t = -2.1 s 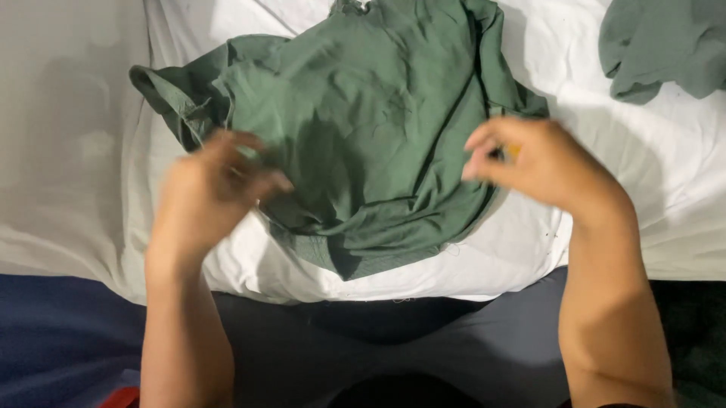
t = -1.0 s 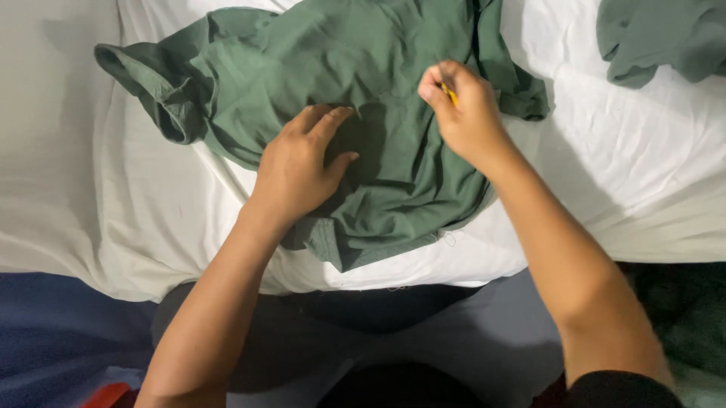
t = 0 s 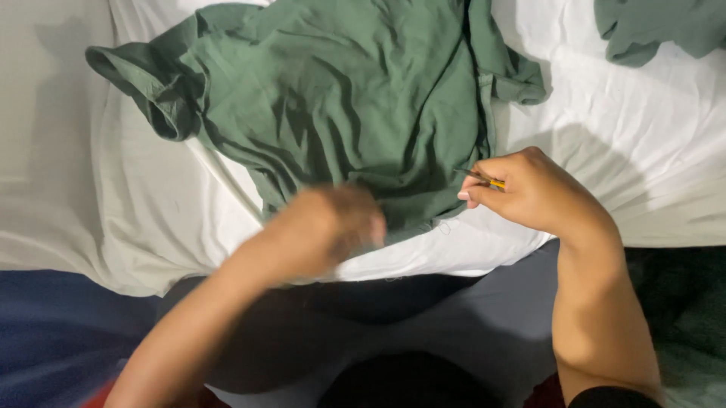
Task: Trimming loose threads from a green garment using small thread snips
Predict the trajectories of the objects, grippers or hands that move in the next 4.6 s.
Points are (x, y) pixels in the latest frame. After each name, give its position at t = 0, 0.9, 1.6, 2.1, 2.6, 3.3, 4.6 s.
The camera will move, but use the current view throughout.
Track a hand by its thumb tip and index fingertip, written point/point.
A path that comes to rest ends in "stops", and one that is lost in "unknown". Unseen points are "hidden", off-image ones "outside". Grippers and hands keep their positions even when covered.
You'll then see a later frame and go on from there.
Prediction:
green t-shirt: (352, 108) (348, 103) (336, 77) (317, 14) (319, 43) outside (332, 81)
yellow thread snips: (488, 180) (483, 213) (494, 112) (486, 107) (478, 102) hidden (469, 164)
left hand: (381, 238)/(377, 237) (284, 177)/(291, 158) (231, 122)/(236, 120) (139, 87)/(163, 47) (118, 87)/(150, 83) outside (351, 196)/(364, 173)
right hand: (473, 197)/(475, 203) (451, 233)/(445, 208) (482, 110)/(474, 98) (510, 49)/(487, 33) (476, 106)/(478, 87) outside (445, 158)/(453, 148)

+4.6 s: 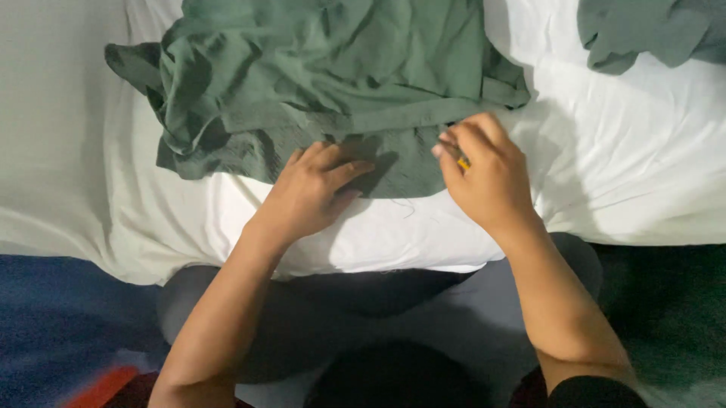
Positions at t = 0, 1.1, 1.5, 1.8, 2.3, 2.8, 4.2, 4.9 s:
green t-shirt: (335, 79) (345, 85) (336, 84) (335, 87) (337, 85) (336, 83) (315, 88) (310, 90)
yellow thread snips: (459, 159) (491, 122) (458, 121) (482, 111) (484, 115) (490, 115) (421, 163) (428, 143)
left hand: (350, 188)/(362, 166) (307, 137)/(297, 98) (314, 124)/(314, 123) (295, 124)/(292, 128) (311, 123)/(308, 125) (332, 180)/(340, 179) (353, 156)/(334, 128) (357, 165)/(307, 130)
right hand: (437, 153)/(445, 144) (467, 134)/(485, 109) (443, 128)/(456, 103) (458, 118)/(472, 99) (460, 122)/(470, 106) (462, 128)/(480, 110) (388, 160)/(393, 146) (397, 137)/(400, 136)

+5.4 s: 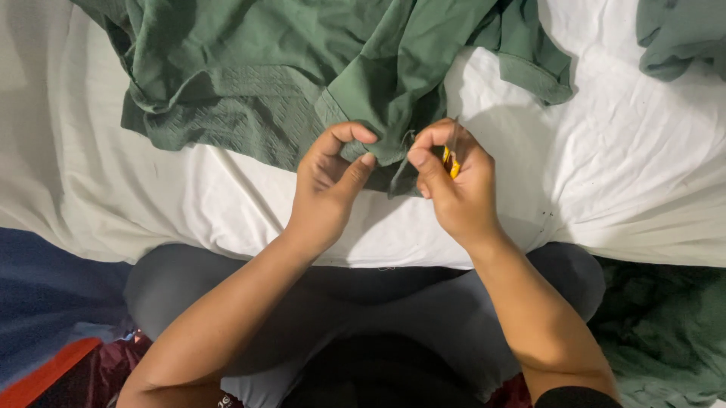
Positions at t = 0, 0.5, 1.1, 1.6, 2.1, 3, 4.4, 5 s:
green t-shirt: (323, 59) (322, 62) (322, 55) (309, 51) (310, 53) (313, 56) (312, 50) (308, 48)
yellow thread snips: (451, 155) (437, 176) (454, 93) (419, 143) (411, 148) (425, 144) (430, 138) (425, 126)
left hand: (370, 159)/(368, 139) (384, 161)/(367, 125) (376, 136)/(352, 94) (357, 117)/(338, 89) (356, 122)/(335, 94) (359, 124)/(361, 113) (362, 131)/(367, 110) (362, 129)/(359, 108)
right hand: (415, 145)/(417, 146) (400, 156)/(398, 148) (439, 107)/(425, 82) (404, 149)/(402, 117) (404, 147)/(394, 129) (397, 150)/(400, 138) (396, 143)/(419, 115) (412, 130)/(415, 106)

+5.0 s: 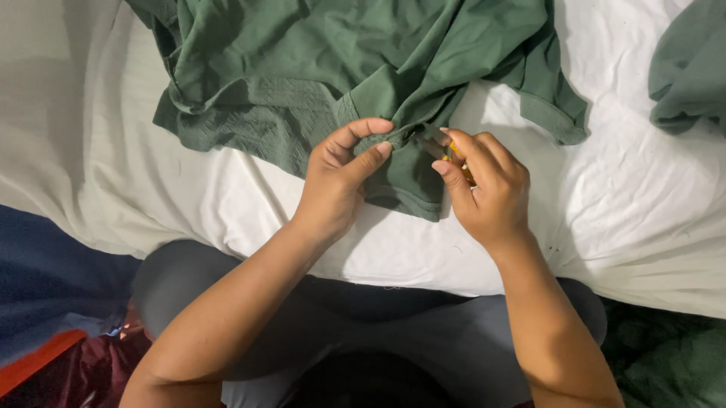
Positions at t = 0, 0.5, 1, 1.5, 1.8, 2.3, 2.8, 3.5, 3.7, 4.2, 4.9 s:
green t-shirt: (346, 68) (354, 71) (353, 76) (358, 77) (356, 79) (350, 73) (349, 72) (348, 70) (349, 70) (351, 73) (357, 71)
yellow thread snips: (451, 154) (451, 189) (459, 174) (459, 171) (450, 178) (431, 193) (418, 198) (418, 197) (418, 197) (510, 153) (477, 167)
left hand: (388, 149)/(387, 129) (414, 166)/(412, 136) (428, 173)/(428, 153) (424, 172)/(414, 121) (427, 170)/(421, 164) (388, 135)/(389, 133) (392, 143)/(393, 142) (396, 147)/(397, 147) (398, 145)/(399, 146) (453, 299)/(427, 282) (431, 157)/(421, 153)
right hand: (439, 156)/(444, 134) (427, 165)/(427, 154) (434, 155)/(434, 160) (430, 161)/(435, 163) (419, 166)/(424, 163) (440, 174)/(412, 176) (425, 180)/(398, 186) (422, 179)/(399, 185) (423, 179)/(400, 187) (523, 141)/(491, 138) (446, 145)/(448, 143)

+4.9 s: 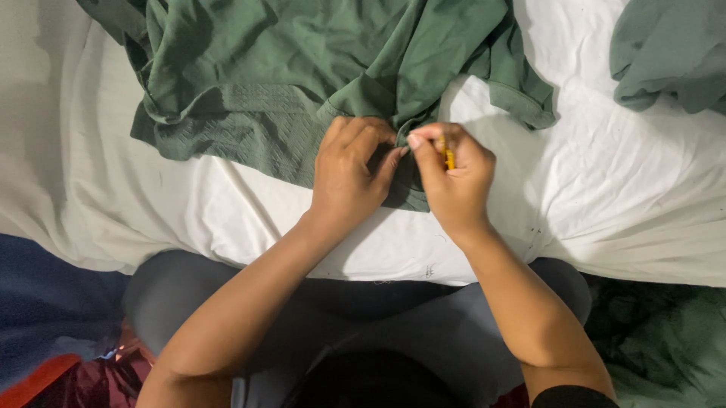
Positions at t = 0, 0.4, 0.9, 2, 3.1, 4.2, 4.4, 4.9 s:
yellow thread snips: (447, 154) (453, 196) (446, 167) (447, 141) (428, 156) (428, 157) (422, 155) (433, 139)
left hand: (403, 148)/(392, 144) (393, 149)/(388, 141) (400, 159)/(401, 147) (380, 144)/(374, 128) (381, 141)/(380, 134) (381, 143)/(380, 138) (382, 144)/(380, 137) (390, 157)/(392, 129)
right hand: (416, 135)/(417, 133) (411, 203)/(414, 204) (413, 152)/(413, 147) (421, 145)/(424, 144) (421, 161)/(419, 137) (418, 159)/(420, 138) (417, 159)/(417, 141) (419, 151)/(420, 140)

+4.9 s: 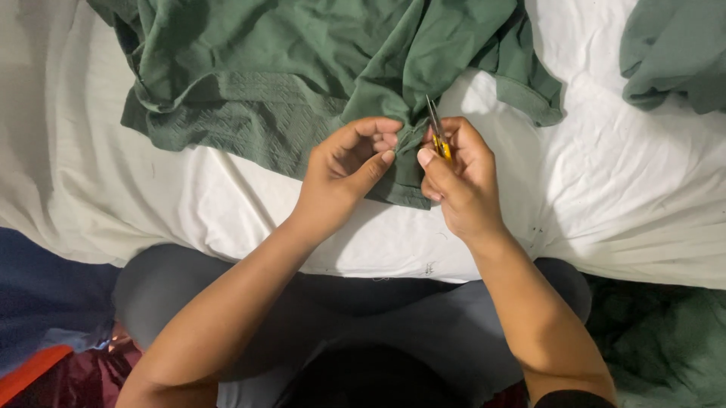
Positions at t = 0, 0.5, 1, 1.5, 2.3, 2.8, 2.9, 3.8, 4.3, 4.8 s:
green t-shirt: (323, 66) (326, 68) (325, 68) (327, 70) (321, 64) (322, 65) (321, 64) (308, 62) stops
yellow thread snips: (439, 137) (445, 156) (438, 153) (434, 169) (429, 164) (433, 180) (441, 173) (402, 163) (403, 163) (408, 161)
left hand: (394, 154)/(396, 125) (398, 153)/(394, 139) (393, 147)/(390, 139) (398, 158)/(390, 118) (396, 155)/(389, 119) (399, 158)/(405, 134) (397, 157)/(404, 138) (365, 129)/(366, 122) stops
right hand: (425, 149)/(425, 137) (414, 153)/(419, 147) (412, 154)/(415, 150) (404, 160)/(415, 151) (409, 161)/(411, 156) (418, 157)/(418, 158) (423, 156)/(425, 158) (398, 172)/(403, 154) (399, 169)/(404, 155) (404, 167)/(408, 151)

